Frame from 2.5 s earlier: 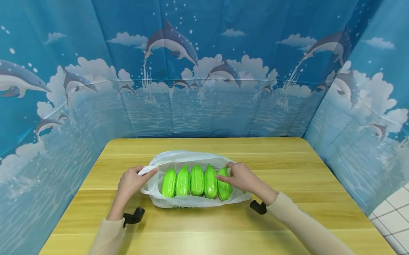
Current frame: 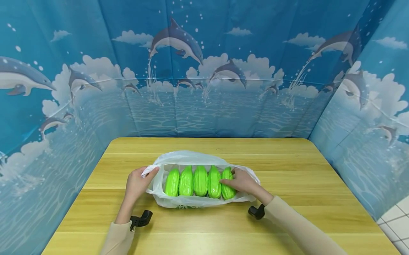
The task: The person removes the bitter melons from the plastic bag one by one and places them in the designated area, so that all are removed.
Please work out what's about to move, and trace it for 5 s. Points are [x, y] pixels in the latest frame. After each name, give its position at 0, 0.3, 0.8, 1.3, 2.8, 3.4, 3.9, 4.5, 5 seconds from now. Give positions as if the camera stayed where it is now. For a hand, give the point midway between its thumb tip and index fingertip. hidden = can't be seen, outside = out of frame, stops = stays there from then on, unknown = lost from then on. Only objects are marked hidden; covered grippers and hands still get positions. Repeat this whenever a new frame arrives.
green bitter melon: [228, 183] [228, 183] [228, 182] [227, 182] [225, 179] [226, 175] [230, 171] [235, 167] [240, 164]
right hand: [233, 177] [233, 175] [233, 174] [231, 174] [230, 171] [231, 167] [235, 163] [240, 159] [247, 156]

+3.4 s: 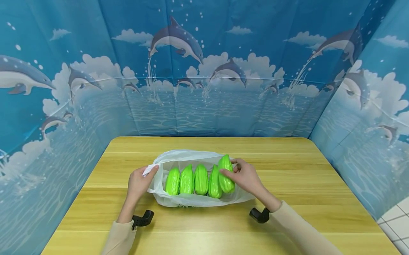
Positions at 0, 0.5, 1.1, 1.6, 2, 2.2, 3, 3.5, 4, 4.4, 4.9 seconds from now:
green bitter melon: [226, 174] [230, 170] [234, 167] [240, 163] [245, 162] [247, 161] [257, 159] [260, 160] [261, 163] [260, 165] [261, 167]
right hand: [231, 166] [234, 162] [240, 158] [246, 155] [251, 153] [253, 153] [264, 151] [267, 152] [268, 156] [268, 158] [268, 160]

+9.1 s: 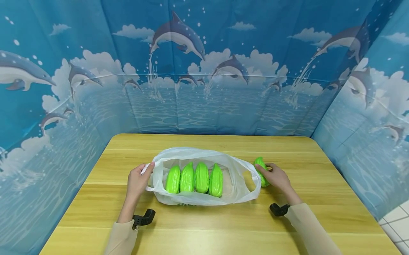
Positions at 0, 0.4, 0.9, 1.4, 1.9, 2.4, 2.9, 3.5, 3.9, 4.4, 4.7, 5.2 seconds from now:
green bitter melon: [261, 172] [262, 172] [260, 172] [258, 172] [256, 171] [254, 170] stops
right hand: [268, 166] [268, 166] [267, 166] [267, 166] [267, 166] [267, 167] [266, 167] [269, 162] [268, 151] [250, 151] [237, 157] [224, 169]

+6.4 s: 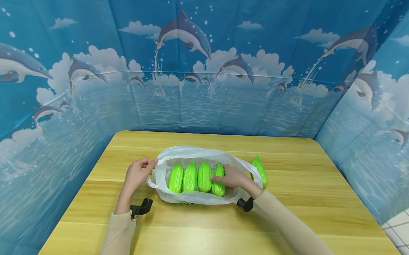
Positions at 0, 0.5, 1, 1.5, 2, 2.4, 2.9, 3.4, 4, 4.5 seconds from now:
green bitter melon: [219, 180] [218, 180] [215, 180] [214, 180] [214, 178] [214, 175] [214, 174] [215, 172] [219, 166] [226, 159]
right hand: [224, 172] [223, 172] [219, 171] [218, 172] [218, 171] [218, 169] [218, 167] [218, 164] [223, 158] [232, 151]

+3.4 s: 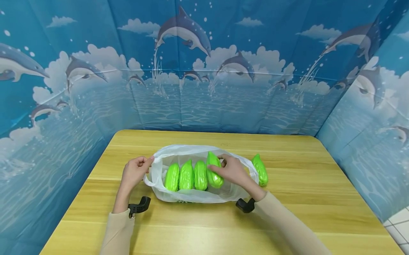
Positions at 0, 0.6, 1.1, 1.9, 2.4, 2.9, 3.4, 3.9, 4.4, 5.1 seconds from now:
green bitter melon: [215, 170] [219, 164] [226, 158] [241, 152] [249, 150] [258, 150] [266, 153] [271, 157] [272, 160] [272, 165]
right hand: [218, 163] [224, 156] [232, 149] [247, 144] [256, 143] [266, 143] [274, 146] [278, 151] [279, 153] [278, 157]

